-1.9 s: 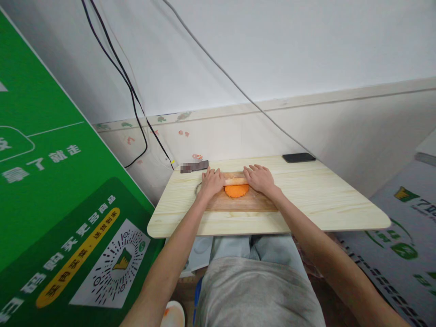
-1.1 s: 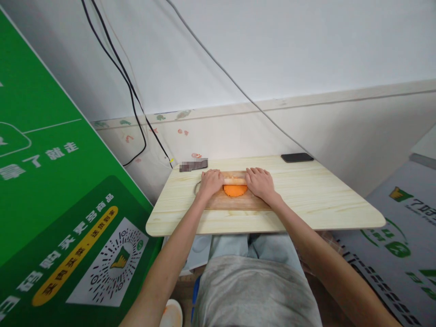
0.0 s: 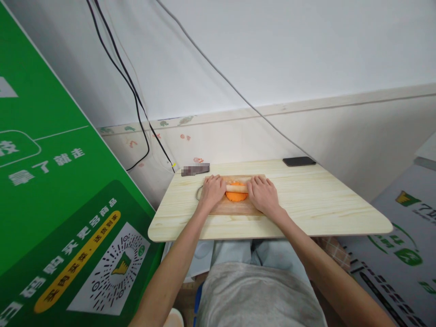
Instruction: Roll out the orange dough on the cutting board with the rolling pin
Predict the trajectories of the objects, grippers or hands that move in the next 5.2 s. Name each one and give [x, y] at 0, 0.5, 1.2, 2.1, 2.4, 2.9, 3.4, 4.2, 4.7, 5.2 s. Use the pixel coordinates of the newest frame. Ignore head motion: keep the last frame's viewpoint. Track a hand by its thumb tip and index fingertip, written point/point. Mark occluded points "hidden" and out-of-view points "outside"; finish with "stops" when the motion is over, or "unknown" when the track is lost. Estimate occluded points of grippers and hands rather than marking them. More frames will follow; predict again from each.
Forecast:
wooden rolling pin: [236, 189] [236, 184] [236, 186] [237, 188] [237, 190] [237, 193] [237, 187] [235, 185] [251, 165] [242, 171]
left hand: [221, 181]/[223, 182] [221, 176]/[223, 173] [221, 178]/[222, 175] [221, 183]/[220, 175] [222, 187]/[221, 180] [220, 189]/[220, 182] [222, 182]/[221, 174] [216, 172]/[221, 173] [234, 185]/[232, 181] [235, 188]/[232, 180]
right hand: [250, 183]/[250, 184] [248, 175]/[249, 178] [248, 176]/[249, 178] [250, 183]/[250, 182] [250, 185]/[250, 179] [251, 191]/[251, 181] [248, 182]/[248, 178] [245, 184]/[244, 183] [252, 173]/[256, 170] [250, 179]/[249, 172]

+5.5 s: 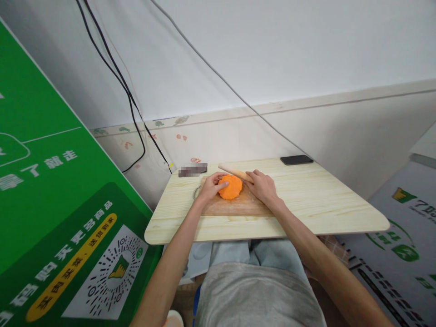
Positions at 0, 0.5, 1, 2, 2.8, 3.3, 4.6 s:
wooden rolling pin: [239, 174] [241, 179] [244, 184] stops
right hand: [245, 180]/[246, 175] [245, 177]/[245, 177] [230, 173]/[229, 172] [230, 178]/[229, 177] stops

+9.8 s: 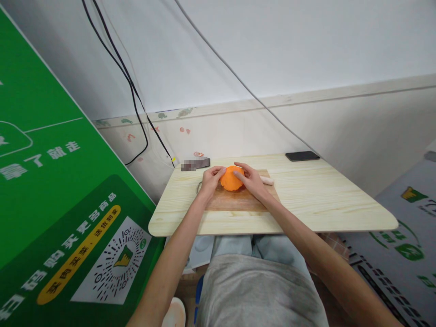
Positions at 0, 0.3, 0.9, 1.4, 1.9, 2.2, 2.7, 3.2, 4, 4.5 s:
right hand: [233, 172]/[232, 164] [237, 169]/[240, 160] [237, 169]/[236, 167] [233, 174]/[231, 171] [234, 173]/[231, 168] [233, 174]/[230, 169] [233, 173]/[232, 172] [232, 174]/[233, 170] [234, 171]/[232, 167] [236, 170]/[234, 172]

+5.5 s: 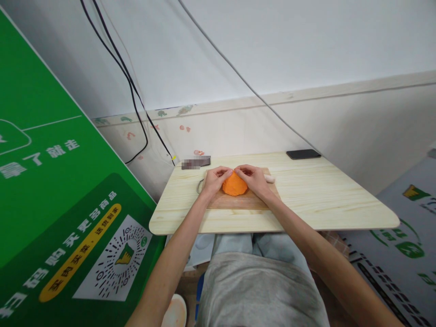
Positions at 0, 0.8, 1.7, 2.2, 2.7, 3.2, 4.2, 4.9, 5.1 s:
wooden rolling pin: [249, 177] [249, 177] [249, 177] [249, 177] [249, 177] [249, 177] [249, 177] [243, 173] [242, 172]
left hand: [234, 171]/[232, 171] [231, 168]/[229, 166] [233, 171]/[231, 170] [232, 172]/[232, 172] [228, 166]/[231, 170] [232, 170]/[231, 171] [231, 171]/[230, 172] [236, 174]/[235, 176] [225, 167]/[227, 170]
right hand: [235, 170]/[234, 172] [235, 169]/[234, 165] [235, 170]/[235, 171] [233, 172]/[234, 172] [238, 168]/[237, 171] [238, 168]/[237, 169] [236, 174]/[235, 175] [252, 174]/[248, 172] [252, 174]/[250, 172]

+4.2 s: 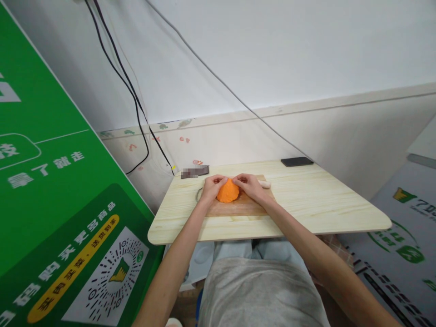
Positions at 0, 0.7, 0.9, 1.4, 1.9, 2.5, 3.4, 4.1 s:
wooden rolling pin: [245, 183] [240, 180] [239, 179] [230, 187] [233, 188] [233, 194] [233, 185] [233, 194]
left hand: [228, 178]/[227, 179] [233, 181]/[232, 183] [223, 175]/[224, 178] [213, 176]/[215, 175] [218, 179]/[220, 184] [218, 189]/[221, 187] [219, 178]/[221, 178] [220, 190]/[223, 185]
right hand: [233, 180]/[233, 182] [248, 181]/[245, 179] [249, 181]/[246, 179] [240, 188]/[237, 185] [243, 182]/[242, 183] [243, 195]/[245, 184] [241, 175]/[241, 176] [244, 192]/[242, 184]

